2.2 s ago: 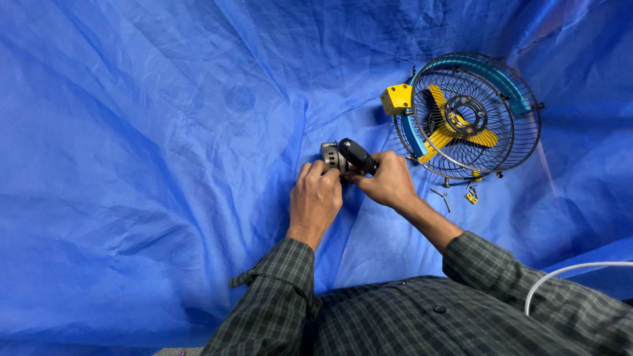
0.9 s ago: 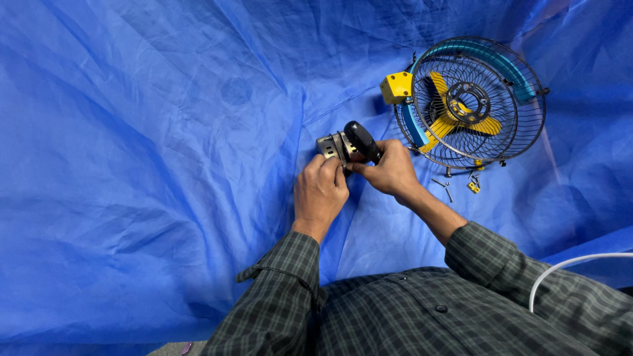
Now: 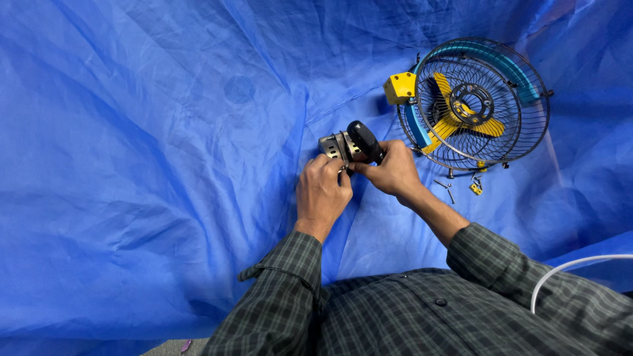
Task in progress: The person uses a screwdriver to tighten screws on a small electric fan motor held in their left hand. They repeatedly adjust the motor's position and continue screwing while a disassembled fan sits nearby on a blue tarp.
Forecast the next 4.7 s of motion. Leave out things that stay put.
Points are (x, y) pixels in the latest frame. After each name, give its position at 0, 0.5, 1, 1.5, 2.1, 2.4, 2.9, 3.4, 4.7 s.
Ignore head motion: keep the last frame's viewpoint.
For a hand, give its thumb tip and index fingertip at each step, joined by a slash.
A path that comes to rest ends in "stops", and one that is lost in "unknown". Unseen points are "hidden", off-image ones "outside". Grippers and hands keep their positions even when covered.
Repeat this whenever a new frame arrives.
black-handled screwdriver: (379, 155) (379, 155) (378, 155) (377, 156) (406, 145) (424, 143) (420, 142) (423, 144) (423, 167)
left hand: (343, 171)/(341, 165) (339, 170)/(340, 168) (342, 171)/(340, 166) (341, 169)/(341, 165) (341, 170)/(340, 166) (341, 171)/(340, 166) (345, 171)/(339, 164) (353, 177)/(339, 124) (349, 176)/(347, 146)
right hand: (352, 168)/(359, 158) (353, 167)/(359, 158) (352, 167)/(360, 159) (351, 168)/(357, 159) (397, 126)/(387, 127) (432, 122)/(423, 131) (431, 125)/(421, 134) (432, 129)/(423, 136) (432, 158)/(425, 163)

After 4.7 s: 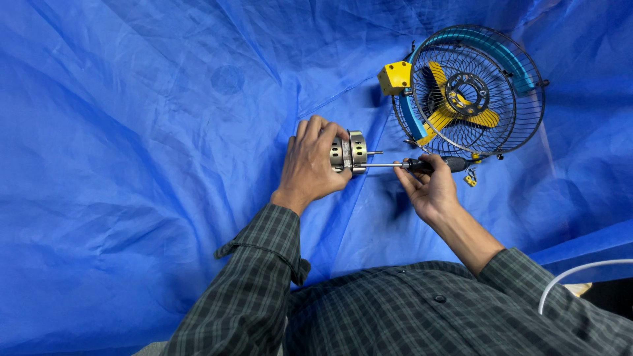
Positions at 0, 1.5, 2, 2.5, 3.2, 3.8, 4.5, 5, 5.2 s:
black-handled screwdriver: (417, 164) (416, 162) (416, 163) (418, 162) (416, 156) (429, 158) (381, 159) (377, 156) (376, 156)
left hand: (343, 172)/(341, 141) (340, 170)/(338, 163) (341, 171)/(339, 165) (341, 171)/(337, 167) (340, 174)/(340, 170) (341, 173)/(336, 164) (342, 171)/(340, 169) stops
right hand: (426, 154)/(419, 160) (430, 152)/(421, 159) (425, 152)/(418, 157) (419, 149)/(415, 151) (424, 151)/(417, 147) (428, 140)/(430, 137) (356, 170)/(368, 166) (357, 166)/(369, 162) (357, 166)/(369, 161)

